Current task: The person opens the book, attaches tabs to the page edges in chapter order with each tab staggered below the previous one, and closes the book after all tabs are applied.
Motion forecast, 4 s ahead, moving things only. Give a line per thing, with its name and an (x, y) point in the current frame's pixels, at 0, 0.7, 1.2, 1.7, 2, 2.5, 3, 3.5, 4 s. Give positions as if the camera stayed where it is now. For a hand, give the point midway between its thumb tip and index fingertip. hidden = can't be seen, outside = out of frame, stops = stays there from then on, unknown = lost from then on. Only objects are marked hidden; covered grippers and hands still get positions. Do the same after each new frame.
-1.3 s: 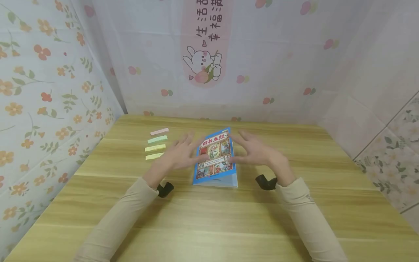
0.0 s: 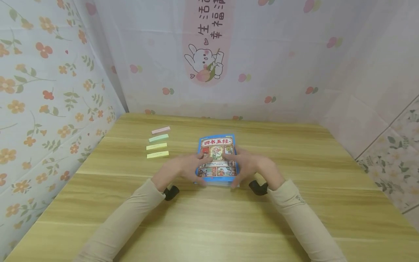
blue illustrated book: (217, 159) (217, 154) (217, 153) (217, 152) stops
right hand: (229, 170) (228, 165) (228, 164) (229, 160) (228, 158) (226, 162) stops

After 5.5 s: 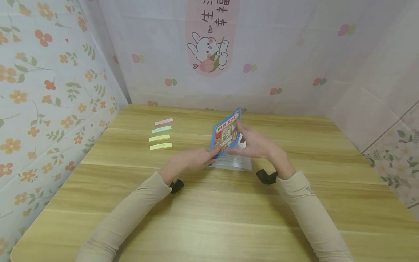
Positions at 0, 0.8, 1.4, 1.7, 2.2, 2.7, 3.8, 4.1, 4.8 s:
blue illustrated book: (228, 144) (231, 144) (231, 144) (231, 144) (228, 143) (224, 143) (219, 144) stops
left hand: (222, 154) (224, 146) (224, 133) (225, 131) (218, 132) (209, 133) (202, 144) (202, 147) (202, 154)
right hand: (233, 133) (231, 131) (226, 134) (221, 140) (218, 146) (216, 151) (215, 159) stops

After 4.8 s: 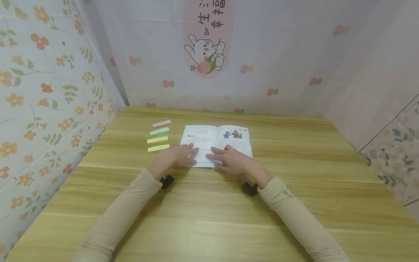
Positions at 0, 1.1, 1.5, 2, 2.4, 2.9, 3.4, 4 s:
left hand: (200, 155) (197, 158) (193, 155) (182, 128) (172, 120) (164, 125) (160, 132) (161, 133)

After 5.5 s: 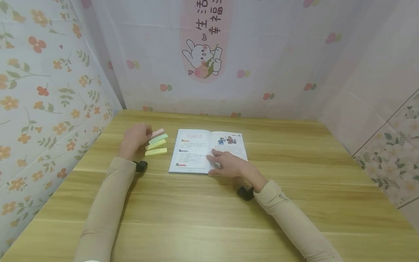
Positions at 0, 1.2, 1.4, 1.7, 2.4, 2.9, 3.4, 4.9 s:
pink sticky tab pad: (155, 134) (155, 130) (156, 128) (161, 124) (175, 122) (185, 125) (195, 129) (206, 135)
left hand: (151, 135) (152, 133) (152, 131) (157, 128) (170, 127) (180, 130) (189, 133) (201, 138)
right hand: (210, 165) (210, 166) (211, 165) (212, 164) (215, 154) (217, 146) (218, 139) (222, 136)

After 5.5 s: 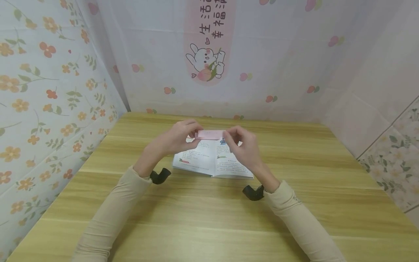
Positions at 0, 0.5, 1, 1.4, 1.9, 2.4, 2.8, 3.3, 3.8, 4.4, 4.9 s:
pink sticky tab pad: (209, 136) (207, 131) (211, 128) (216, 128) (226, 130) (240, 131) (246, 133) (252, 136) (257, 140) (263, 147) (264, 151)
single pink sticky tab: (211, 134) (219, 128) (227, 121) (230, 118) (239, 112) (248, 108) (262, 102) (275, 99) (281, 99) (288, 98) (289, 100)
left hand: (202, 137) (201, 132) (205, 130) (209, 130) (220, 132) (235, 134) (240, 136) (247, 138) (253, 142) (260, 148) (260, 153)
right hand: (227, 136) (234, 130) (242, 124) (246, 122) (256, 117) (266, 113) (278, 107) (291, 104) (296, 105) (302, 105) (303, 105)

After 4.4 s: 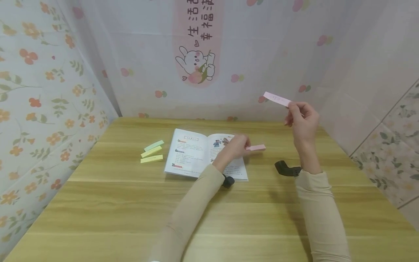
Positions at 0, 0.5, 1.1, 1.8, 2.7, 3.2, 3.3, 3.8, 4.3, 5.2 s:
pink sticky tab pad: (255, 148) (257, 152) (261, 150) (266, 147) (267, 147) (267, 147) (267, 147) (267, 147) (267, 147) hidden
single pink sticky tab: (278, 99) (279, 100) (279, 100) (276, 101) (269, 104) (264, 107) (262, 108) (252, 117) (248, 124) (244, 136)
left hand: (253, 149) (254, 154) (257, 152) (264, 149) (259, 146) (247, 141) (244, 140) (231, 139) (228, 142) (229, 149)
right hand: (292, 105) (293, 105) (293, 106) (290, 107) (283, 109) (278, 112) (275, 114) (264, 120) (260, 126) (255, 136)

